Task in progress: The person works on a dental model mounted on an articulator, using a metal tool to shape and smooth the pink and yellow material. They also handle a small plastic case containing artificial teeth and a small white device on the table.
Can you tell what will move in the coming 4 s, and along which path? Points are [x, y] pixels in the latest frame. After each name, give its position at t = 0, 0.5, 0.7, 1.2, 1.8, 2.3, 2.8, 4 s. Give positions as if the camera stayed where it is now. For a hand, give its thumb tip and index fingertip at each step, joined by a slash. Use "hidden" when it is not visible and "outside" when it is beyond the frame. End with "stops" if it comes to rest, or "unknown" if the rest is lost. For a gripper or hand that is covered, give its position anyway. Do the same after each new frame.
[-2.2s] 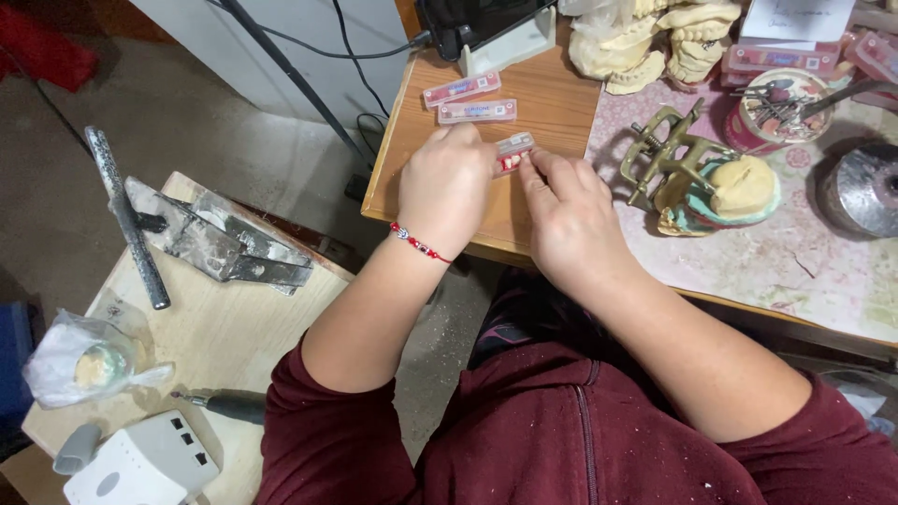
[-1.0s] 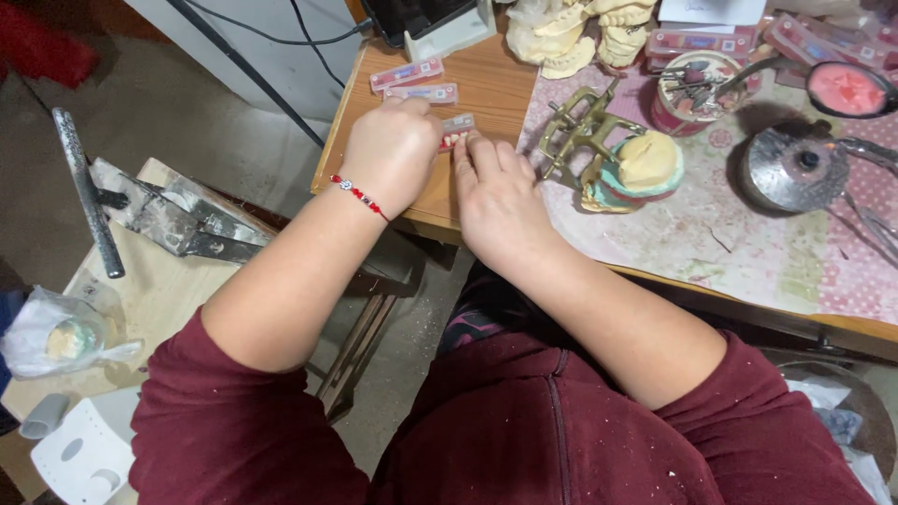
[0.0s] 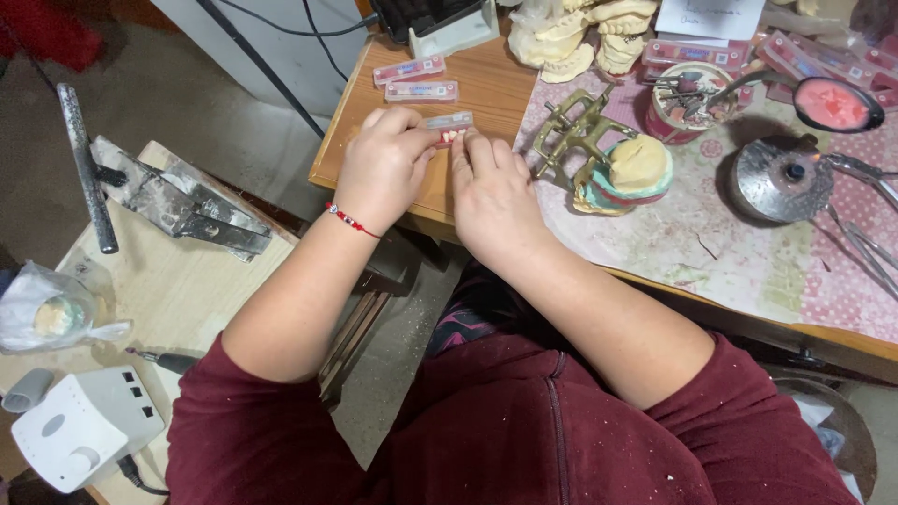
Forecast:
dark rotary handpiece with pink bur: [174, 362] [174, 362] [174, 362] [174, 362] [174, 362] [174, 362] [169, 378] [320, 326]
left hand: [428, 150]/[435, 140] [430, 149]/[429, 140] [431, 148]/[429, 140] [400, 141]/[392, 136] [339, 316]/[334, 310] [197, 358]/[199, 353] [175, 377]/[182, 371] [148, 433]/[155, 430]
right hand: [461, 175]/[458, 143] [464, 180]/[457, 139] [464, 182]/[457, 141] [455, 181]/[446, 133] [358, 300]/[375, 318] [327, 356]/[329, 348] [271, 394]/[275, 388] [283, 299]/[291, 328]

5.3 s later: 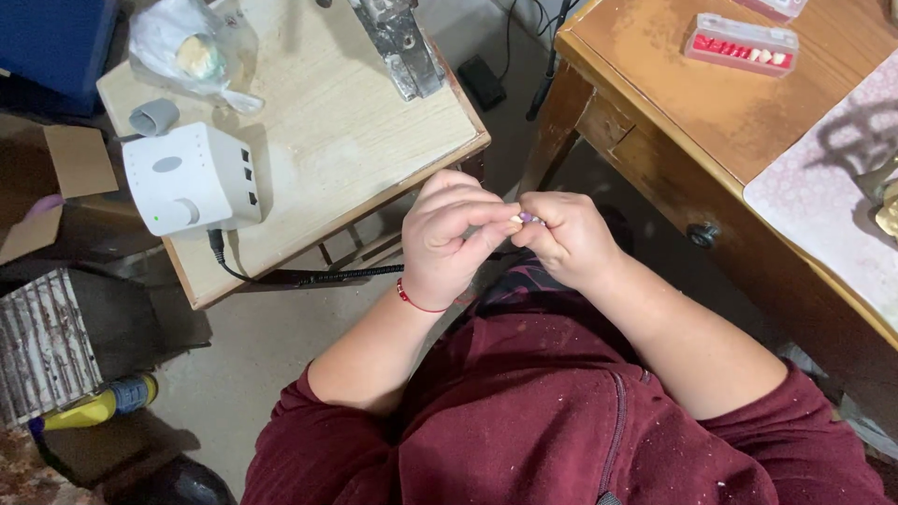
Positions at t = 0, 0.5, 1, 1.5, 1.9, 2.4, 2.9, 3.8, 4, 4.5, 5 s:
small white artificial tooth: [516, 220] [527, 221] [527, 218] [527, 220] [530, 220] [530, 223] stops
left hand: [519, 220]/[519, 210] [529, 218]/[528, 210] [529, 214]/[526, 210] [527, 217]/[527, 210] [533, 219]/[531, 214] [535, 221]/[530, 216] [535, 221]/[534, 214] [531, 225]/[533, 220] [529, 226]/[531, 222] [533, 225]/[529, 221] [536, 229]/[535, 221]
right hand: [511, 235]/[531, 234] [522, 237]/[540, 233] [527, 231]/[538, 231] [521, 235]/[540, 229] [523, 235]/[543, 235] [526, 230]/[546, 238] [525, 232]/[546, 234] [523, 242]/[553, 235] [524, 244]/[552, 234] [525, 241]/[548, 232] [527, 234]/[545, 237]

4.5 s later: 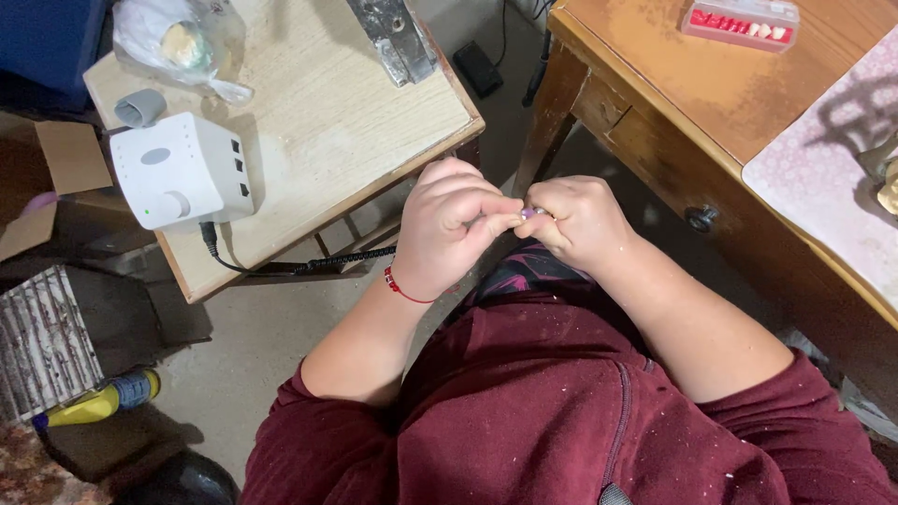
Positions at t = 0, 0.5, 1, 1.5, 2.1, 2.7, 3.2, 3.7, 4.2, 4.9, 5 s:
dark rotary handpiece with pink bur: [543, 216] [545, 216] [544, 216] [545, 219] [547, 218] [551, 220] [548, 223] [551, 222] [548, 225] [585, 216] [582, 216]
right hand: [516, 229]/[540, 220] [517, 222]/[537, 225] [520, 219]/[539, 229] [519, 219]/[542, 229] [519, 219]/[544, 222] [524, 240]/[549, 225] [521, 243]/[546, 223] [523, 240]/[544, 232] [527, 227]/[544, 236] [537, 200]/[537, 216] [532, 209]/[535, 222]

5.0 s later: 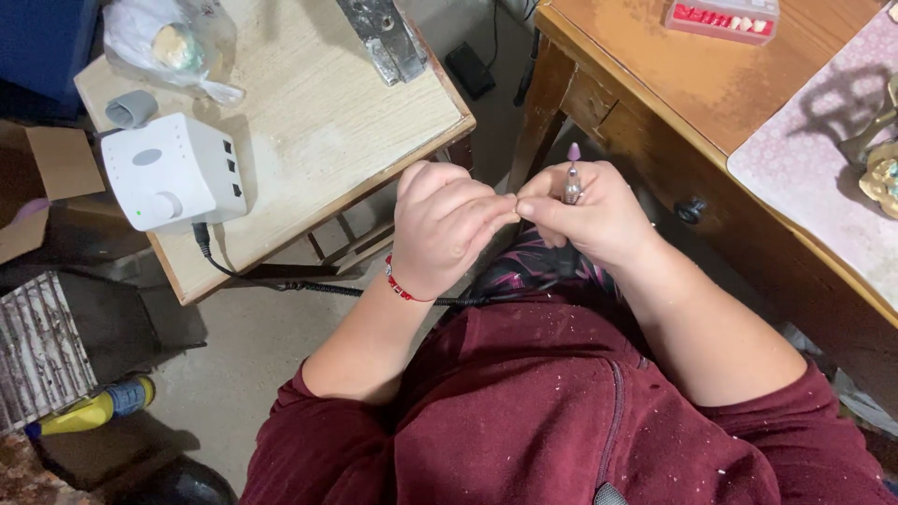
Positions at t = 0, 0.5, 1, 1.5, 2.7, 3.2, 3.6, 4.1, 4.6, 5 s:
small white artificial tooth: [515, 209] [522, 210] [524, 215] [476, 211] hidden hidden hidden hidden hidden hidden
dark rotary handpiece with pink bur: [570, 210] [573, 217] [580, 224] [572, 202] [512, 219] [343, 150] [302, 143] [394, 138] stops
left hand: [513, 205]/[516, 197] [517, 211]/[523, 203] [524, 211]/[522, 205] [481, 210]/[474, 206] [282, 219]/[281, 213] [395, 192]/[397, 187] [319, 174]/[316, 168] [835, 226]/[773, 237] outside outside
right hand: [520, 205]/[524, 217] [525, 214]/[527, 219] [531, 220]/[534, 222] [539, 227]/[553, 190] [494, 228]/[494, 168] [450, 180]/[448, 100] [632, 282]/[601, 256] outside outside outside

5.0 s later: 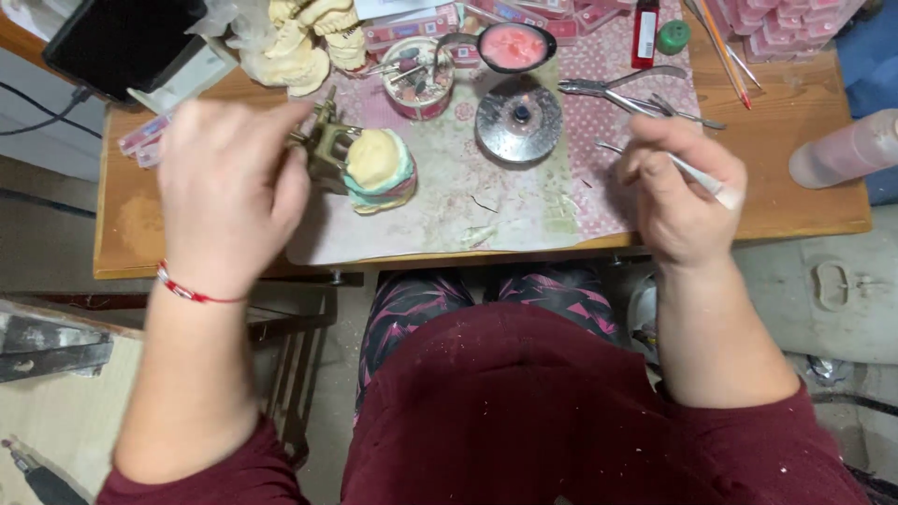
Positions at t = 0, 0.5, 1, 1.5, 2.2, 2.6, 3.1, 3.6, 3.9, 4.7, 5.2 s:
metal wax spatula: [676, 166] [615, 146] [589, 129] [614, 87] [599, 88] [594, 86] [599, 70] [630, 67] [608, 74] [603, 100] [603, 109]
brass articulator with dental model: [358, 161] [352, 161] [327, 142] [330, 139] [328, 148] [328, 149] [330, 149] [333, 151] [333, 151] [329, 151] [321, 147]
left hand: [288, 146]/[308, 108] [326, 146]/[352, 121] [336, 128]/[291, 73] [340, 125]/[286, 85] [337, 137]/[284, 97] [340, 137]/[284, 96] [341, 138]/[283, 96] [342, 140]/[286, 98] [339, 136]/[288, 98] [339, 140]/[282, 97] [330, 134]/[265, 95]
right hand: [648, 161]/[638, 123] [611, 124]/[579, 123] [601, 121]/[592, 118] [614, 70]/[603, 76] [601, 73]/[593, 79] [587, 67]/[580, 75] [615, 50]/[599, 60] [638, 50]/[632, 54] [608, 64]/[605, 63] [622, 79]/[599, 89] [622, 94]/[607, 102]

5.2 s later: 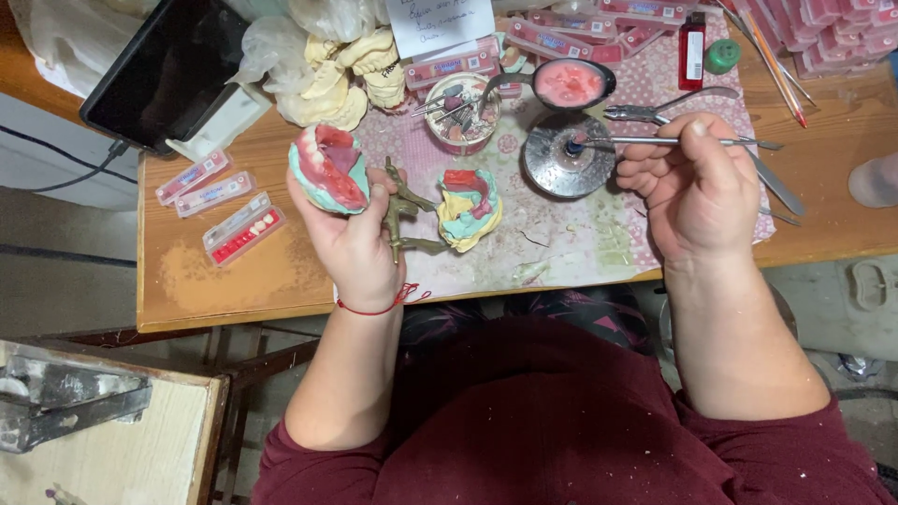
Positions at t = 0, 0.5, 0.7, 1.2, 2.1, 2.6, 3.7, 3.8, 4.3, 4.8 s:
metal wax spatula: [665, 140] [622, 192] [583, 216] [540, 260] [547, 257] [553, 256] [667, 179] stops
left hand: [381, 181]/[315, 145] [376, 178]/[307, 143] [378, 180]/[306, 142] [377, 178]/[308, 141] [377, 178]/[307, 141] [377, 178]/[309, 140] [392, 183]/[333, 146] [394, 183]/[338, 146] [391, 173]/[330, 131] [390, 179]/[340, 135]
right hand: [687, 126]/[668, 133] [642, 180]/[620, 180] [595, 212]/[572, 209] [542, 282]/[524, 259] [550, 276]/[530, 253] [557, 274]/[538, 255] [674, 182]/[663, 179] [653, 183]/[651, 179] [571, 228]/[569, 225] [542, 250]/[540, 236]

